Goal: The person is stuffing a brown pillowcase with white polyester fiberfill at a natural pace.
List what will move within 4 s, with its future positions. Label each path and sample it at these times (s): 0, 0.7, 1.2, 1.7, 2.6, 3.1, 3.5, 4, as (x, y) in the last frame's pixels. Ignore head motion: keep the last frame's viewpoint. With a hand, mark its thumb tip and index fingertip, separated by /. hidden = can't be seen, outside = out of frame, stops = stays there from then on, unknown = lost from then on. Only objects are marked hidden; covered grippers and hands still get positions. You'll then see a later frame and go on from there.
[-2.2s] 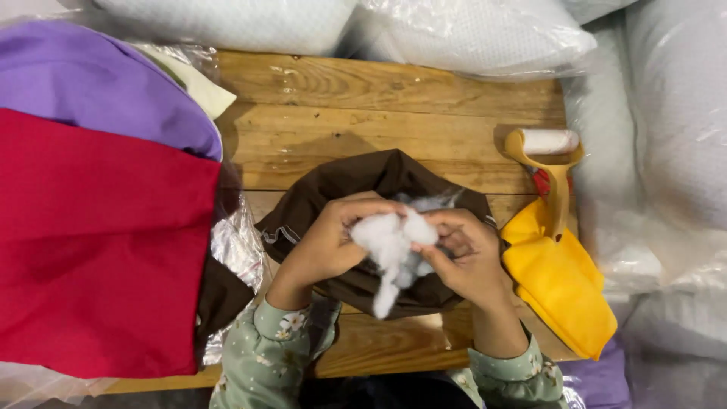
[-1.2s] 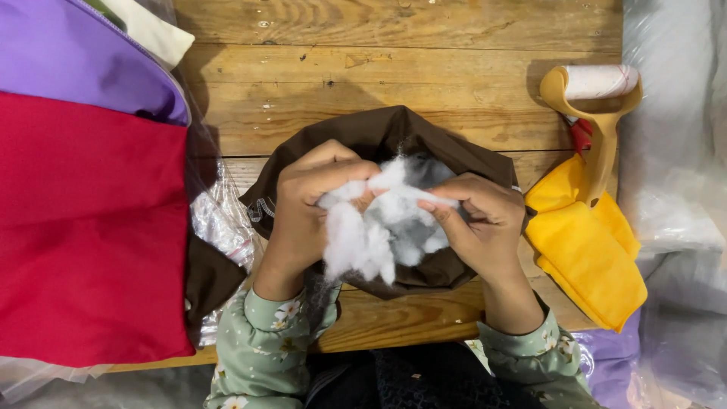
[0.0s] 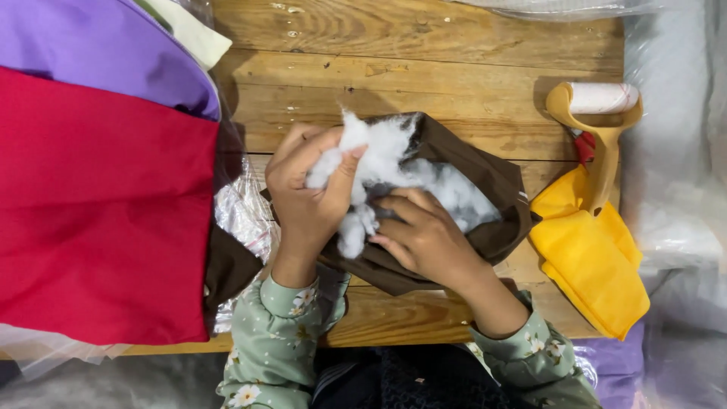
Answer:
white fiberfill clump: (366, 159) (374, 162) (387, 182) (396, 200) (324, 180) (392, 199) (397, 210) (398, 206)
left hand: (359, 144)/(354, 131) (358, 148)/(352, 140) (390, 169)/(385, 157) (409, 197)/(405, 169) (332, 175)/(331, 161) (398, 203)/(408, 176) (395, 205)/(408, 189) (397, 213)/(408, 188)
right hand: (375, 230)/(379, 230) (384, 223)/(382, 220) (386, 253)/(382, 244) (420, 207)/(426, 189) (476, 177)/(495, 180) (442, 214)/(436, 167) (430, 198)/(432, 192) (418, 205)/(421, 189)

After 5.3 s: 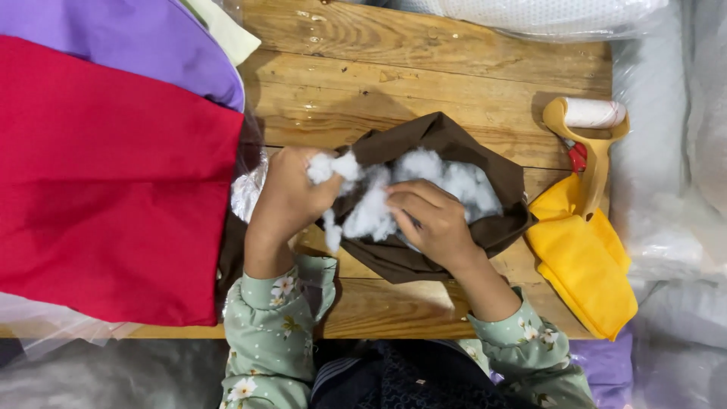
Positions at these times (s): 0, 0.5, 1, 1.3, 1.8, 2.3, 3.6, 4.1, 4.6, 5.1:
white fiberfill clump: (338, 176) (338, 157) (335, 165) (337, 160) (413, 195) (406, 168) (310, 169) (437, 168) (425, 167) (416, 160)
left hand: (340, 177)/(326, 189) (329, 156)/(338, 141) (337, 166)/(336, 173) (347, 160)/(353, 122) (408, 208)/(420, 144) (374, 153)/(377, 138) (322, 161)/(317, 135) (429, 193)/(403, 124) (427, 187)/(409, 157) (401, 170)/(400, 164)
right hand: (390, 202)/(384, 202) (387, 195)/(380, 195) (360, 206)/(369, 208) (399, 194)/(396, 186) (429, 206)/(434, 160) (467, 161)/(467, 164) (386, 209)/(384, 204) (440, 209)/(431, 164) (435, 190)/(436, 159) (463, 178)/(475, 160)

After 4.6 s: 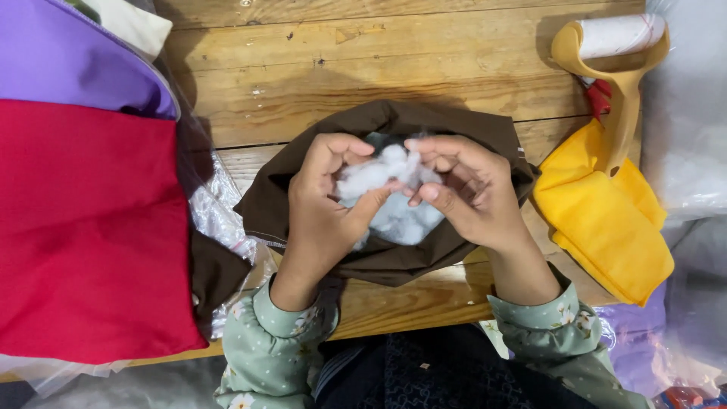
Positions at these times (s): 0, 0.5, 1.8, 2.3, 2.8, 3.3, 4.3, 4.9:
brown pillowcase: (389, 191) (389, 191) (389, 191) (385, 184) (385, 195) (376, 198) (379, 240) (379, 237)
white fiberfill clump: (381, 177) (360, 178) (369, 204) (382, 220) (382, 220) (382, 220) (383, 248) (368, 234)
left hand: (398, 185)/(370, 153) (360, 174)/(354, 170) (374, 189)/(386, 167) (359, 284)/(356, 257) (353, 317)/(371, 313) (343, 324)/(358, 313) (354, 275)/(351, 247) (386, 277)/(361, 243)
right hand: (408, 188)/(406, 148) (440, 172)/(453, 146) (395, 201)/(393, 187) (409, 200)/(404, 212) (368, 261)/(348, 263) (351, 258)/(354, 263) (442, 255)/(429, 230) (411, 221)/(401, 214)

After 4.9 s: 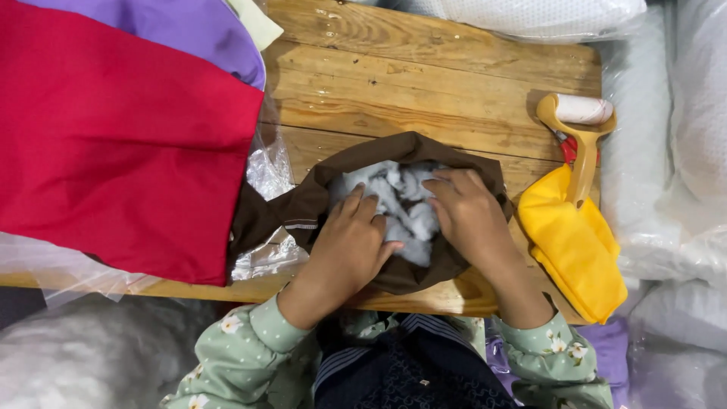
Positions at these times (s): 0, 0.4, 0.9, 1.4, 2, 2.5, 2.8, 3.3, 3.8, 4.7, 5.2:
white fiberfill clump: (392, 204) (397, 204) (386, 225) (386, 225) (386, 225) (386, 225) (386, 225) hidden hidden hidden hidden
white fiberfill clump: hidden hidden hidden hidden outside outside outside outside (422, 214) (398, 211) (378, 214)
left hand: (400, 245)/(381, 219) (383, 241)/(369, 229) (384, 322)/(373, 285) outside outside outside outside outside (417, 258)/(397, 131) (400, 211)/(395, 198) (379, 210)/(364, 201)
right hand: (428, 200)/(421, 193) (421, 228)/(418, 220) (400, 244)/(395, 227) outside outside outside outside (170, 339)/(170, 320) (434, 192)/(443, 177) (446, 192)/(449, 190) (575, 188)/(574, 178)

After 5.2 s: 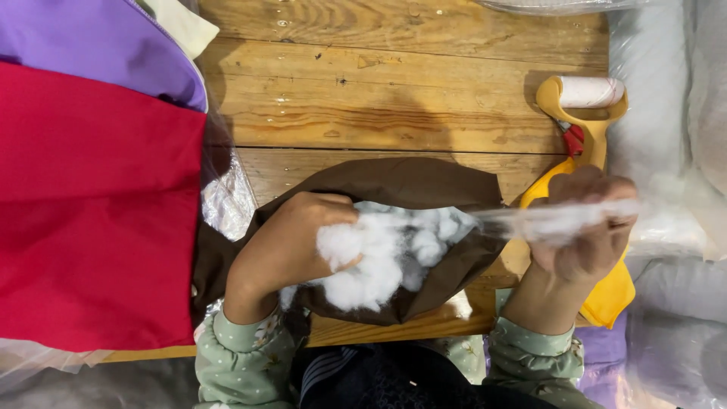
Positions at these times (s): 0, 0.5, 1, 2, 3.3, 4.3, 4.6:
white fiberfill clump: (366, 259) (370, 248) (382, 260) (364, 252) (341, 245) (387, 253) (388, 254)
left hand: (366, 254)/(348, 245) (364, 247)/(363, 234) (363, 251)/(389, 232) (339, 253)/(364, 220) (334, 232)/(336, 220) (388, 239)/(397, 223) (371, 248)/(374, 234)
right hand: (596, 217)/(594, 203) (414, 234)/(414, 229) (411, 231)/(399, 231) (429, 188)/(428, 194) (476, 195)/(482, 202) (398, 251)/(402, 200) (424, 229)/(420, 223)

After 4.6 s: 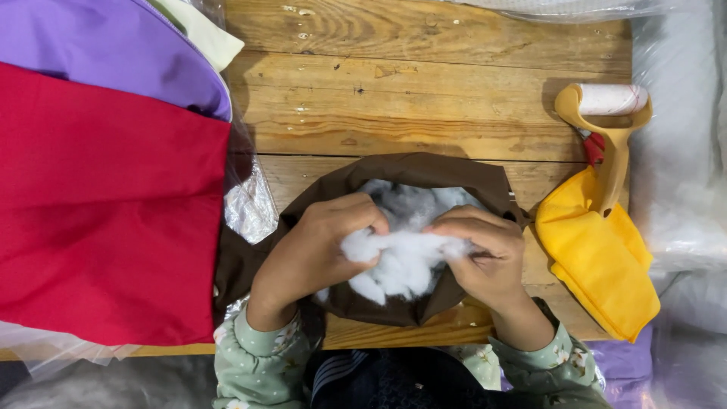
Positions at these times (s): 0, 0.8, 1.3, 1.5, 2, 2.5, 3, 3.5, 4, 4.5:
white fiberfill clump: (398, 259) (410, 250) (390, 253) (372, 255) (377, 259) (376, 250) (380, 256) (361, 244) (388, 246) (392, 248)
left hand: (380, 252)/(384, 239) (422, 291)/(421, 205) (386, 237)/(385, 234) (364, 227)/(365, 228) (390, 232)/(387, 228) (386, 245)/(377, 199) (370, 263)/(383, 221) (358, 245)/(371, 203) (386, 261)/(406, 216) (392, 252)/(400, 233)
right hand: (434, 235)/(429, 229) (431, 238)/(448, 214) (476, 210)/(474, 205) (540, 189)/(556, 184) (428, 212)/(423, 221) (413, 215)/(414, 218) (417, 230)/(403, 231) (412, 226)/(413, 223) (420, 247)/(412, 230) (421, 233)/(418, 225)

